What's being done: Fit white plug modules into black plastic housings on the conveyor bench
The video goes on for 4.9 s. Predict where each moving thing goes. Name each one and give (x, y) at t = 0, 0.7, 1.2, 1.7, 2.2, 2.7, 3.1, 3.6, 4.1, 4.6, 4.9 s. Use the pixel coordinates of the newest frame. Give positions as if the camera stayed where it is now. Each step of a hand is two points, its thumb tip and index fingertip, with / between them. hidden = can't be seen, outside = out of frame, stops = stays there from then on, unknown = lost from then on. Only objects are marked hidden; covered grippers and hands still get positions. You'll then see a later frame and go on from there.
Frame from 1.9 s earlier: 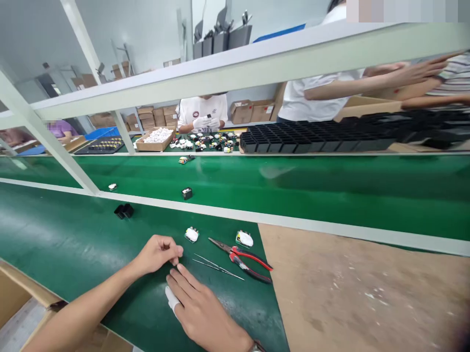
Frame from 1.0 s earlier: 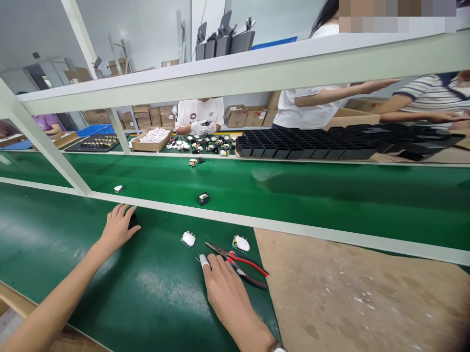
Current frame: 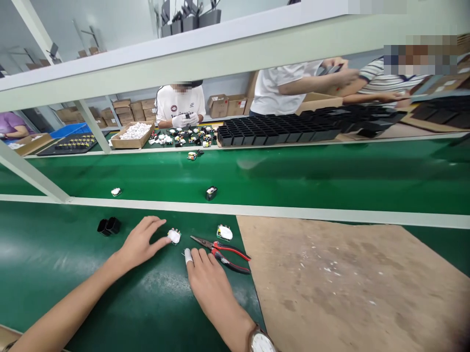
white plug module: (174, 236) (174, 236) (174, 236) (175, 258) (173, 268) (173, 269) (174, 270) (175, 263) (178, 256) (167, 265) (165, 266)
white plug module: (116, 192) (138, 192) (160, 223) (152, 227) stops
black plastic housing: (114, 226) (114, 226) (114, 226) (114, 226) (109, 226) (118, 240) (141, 252) (142, 246) (149, 256) (144, 256) (143, 258)
left hand: (167, 237)/(167, 222) (146, 191)/(144, 185) (161, 227)/(166, 209) (176, 263)/(178, 237) (121, 227)/(120, 228) (138, 240)/(140, 232) (166, 263)/(165, 241) (155, 266)/(160, 233) (160, 282)/(168, 243) (166, 270)/(169, 248) (166, 270)/(170, 250)
right hand: (194, 266)/(185, 255) (197, 268)/(192, 259) (201, 273)/(194, 260) (211, 269)/(195, 256) (175, 272)/(174, 263) (178, 274)/(170, 267) (181, 278)/(171, 254) (182, 268)/(172, 249) (186, 264)/(179, 244) (179, 275)/(168, 252) (176, 275)/(166, 252)

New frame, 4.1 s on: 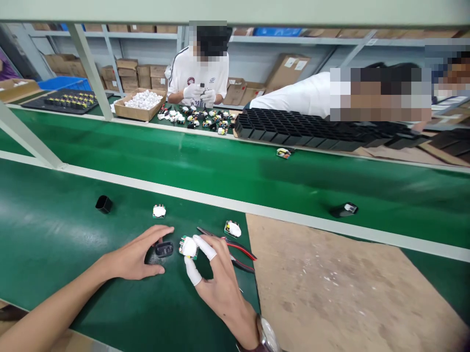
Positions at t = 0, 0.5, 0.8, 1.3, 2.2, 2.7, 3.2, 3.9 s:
white plug module: (188, 247) (177, 256) (174, 257) (175, 257) (171, 248) (173, 256) stops
black plastic housing: (164, 249) (163, 251) (163, 253) (166, 255) (160, 254) (167, 257) stops
metal tweezers: (230, 278) (230, 278) (230, 278) (230, 278) (205, 263) (191, 255) stops
left hand: (161, 267)/(175, 230) (169, 257)/(176, 237) (169, 257)/(177, 238) (173, 261)/(178, 243) (170, 260)/(179, 242) (175, 276)/(180, 244) (175, 279)/(181, 245) (176, 281)/(182, 245)
right hand: (194, 256)/(192, 237) (186, 266)/(182, 245) (183, 266)/(179, 244) (184, 267)/(176, 245) (202, 257)/(199, 249) (207, 268)/(196, 266) (206, 269)/(195, 272) (205, 270)/(196, 273)

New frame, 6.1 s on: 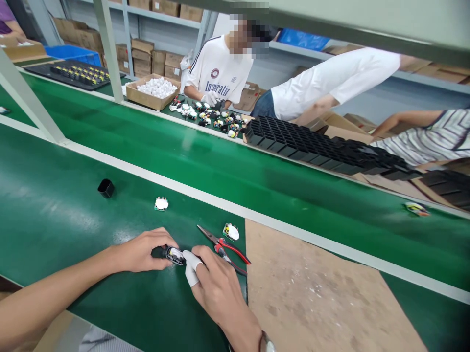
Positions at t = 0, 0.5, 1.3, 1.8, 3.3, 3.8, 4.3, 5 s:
white plug module: (175, 255) (176, 255) (177, 254) (175, 254) (176, 255) (175, 253) (181, 254) (199, 228)
black plastic housing: (162, 252) (162, 253) (162, 252) (162, 253) (162, 253) (164, 251) (171, 251) (189, 236)
metal tweezers: (191, 258) (191, 258) (194, 259) (189, 256) (195, 248) (211, 251) stops
left hand: (171, 261)/(179, 254) (170, 261)/(179, 253) (171, 261)/(178, 252) (170, 261)/(178, 252) (171, 268)/(178, 247) (170, 262)/(175, 247) (170, 262)/(177, 265) (157, 207)/(155, 205)
right hand: (198, 264)/(189, 269) (200, 264)/(193, 277) (201, 264)/(195, 273) (198, 264)/(190, 274) (208, 258)/(196, 253) (182, 264)/(177, 250) (197, 253)/(194, 241) (196, 247)/(194, 242)

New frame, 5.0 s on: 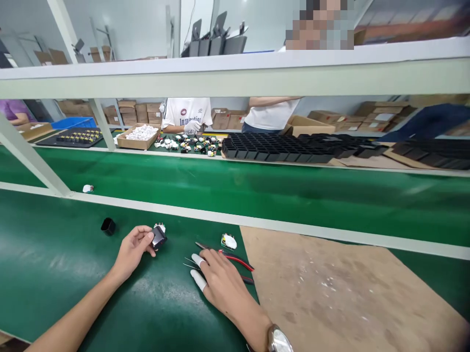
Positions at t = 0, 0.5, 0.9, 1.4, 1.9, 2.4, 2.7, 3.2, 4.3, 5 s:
white plug module: (161, 230) (191, 206) (165, 193) (181, 193) stops
white plug module: (88, 189) (88, 189) (88, 189) (116, 189) (187, 266) (183, 284) (181, 278) (178, 269) (178, 261) (175, 263)
black plastic housing: (158, 238) (186, 209) (165, 195) (181, 195) stops
black plastic housing: (108, 226) (108, 226) (108, 226) (108, 226) (108, 226) (115, 230) (154, 260) (160, 261) (155, 255) (166, 265)
left hand: (154, 233)/(153, 232) (163, 207)/(162, 201) (153, 192)/(147, 186) (122, 188)/(117, 184) (172, 273)/(180, 248) (123, 236)/(125, 220) (161, 268)/(171, 248) (167, 268)/(175, 248) (148, 255)/(165, 239) (171, 277)/(174, 245)
right hand: (199, 267)/(196, 262) (209, 270)/(197, 261) (210, 271)/(197, 262) (209, 271)/(194, 258) (201, 276)/(190, 275) (177, 292)/(172, 267) (181, 292)/(179, 270) (185, 284)/(178, 270) (191, 274)/(183, 258) (187, 279)/(182, 261)

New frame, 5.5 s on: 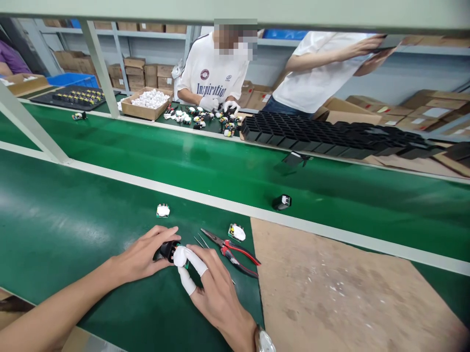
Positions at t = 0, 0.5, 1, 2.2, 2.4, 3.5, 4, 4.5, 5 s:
metal tweezers: (209, 252) (209, 252) (209, 252) (194, 258) (194, 258) (195, 256) (193, 257) (195, 258) (199, 250)
left hand: (171, 258)/(178, 228) (170, 259)/(180, 231) (172, 263)/(182, 234) (172, 261)/(177, 234) (172, 262)/(177, 234) (172, 262)/(179, 238) stops
right hand: (188, 266)/(185, 248) (188, 266)/(182, 250) (187, 270)/(182, 257) (207, 267)/(197, 271) (207, 266)/(198, 272) (206, 263)/(197, 265) (204, 263)/(196, 271) (206, 265)/(197, 273) (209, 258)/(199, 253)

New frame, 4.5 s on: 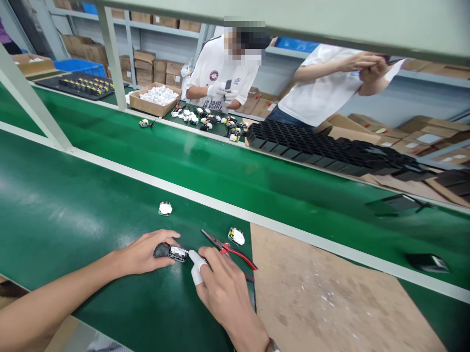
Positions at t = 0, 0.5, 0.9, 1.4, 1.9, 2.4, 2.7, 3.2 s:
white plug module: (165, 208) (165, 208) (165, 208) (165, 208) (165, 208) (165, 208) (165, 208) (194, 199)
white plug module: (178, 253) (177, 253) (182, 251) (178, 257) (173, 219) (169, 167) (153, 155) (164, 160)
black plastic housing: (164, 251) (164, 251) (174, 251) (170, 257) (168, 223) (168, 170) (151, 158) (164, 162)
metal tweezers: (195, 257) (199, 250) (195, 250) (204, 249) stops
left hand: (171, 260)/(181, 237) (172, 261)/(181, 237) (172, 265)/(181, 255) (172, 261)/(180, 252) (163, 218)/(160, 215) (169, 172)/(164, 161) (154, 158)/(149, 150) (177, 197)/(178, 184)
right hand: (207, 265)/(197, 272) (211, 258)/(201, 253) (202, 263)/(190, 251) (187, 264)/(180, 253) (197, 258)/(191, 241) (205, 256)/(199, 240) (203, 254)/(198, 241) (235, 239)/(231, 231)

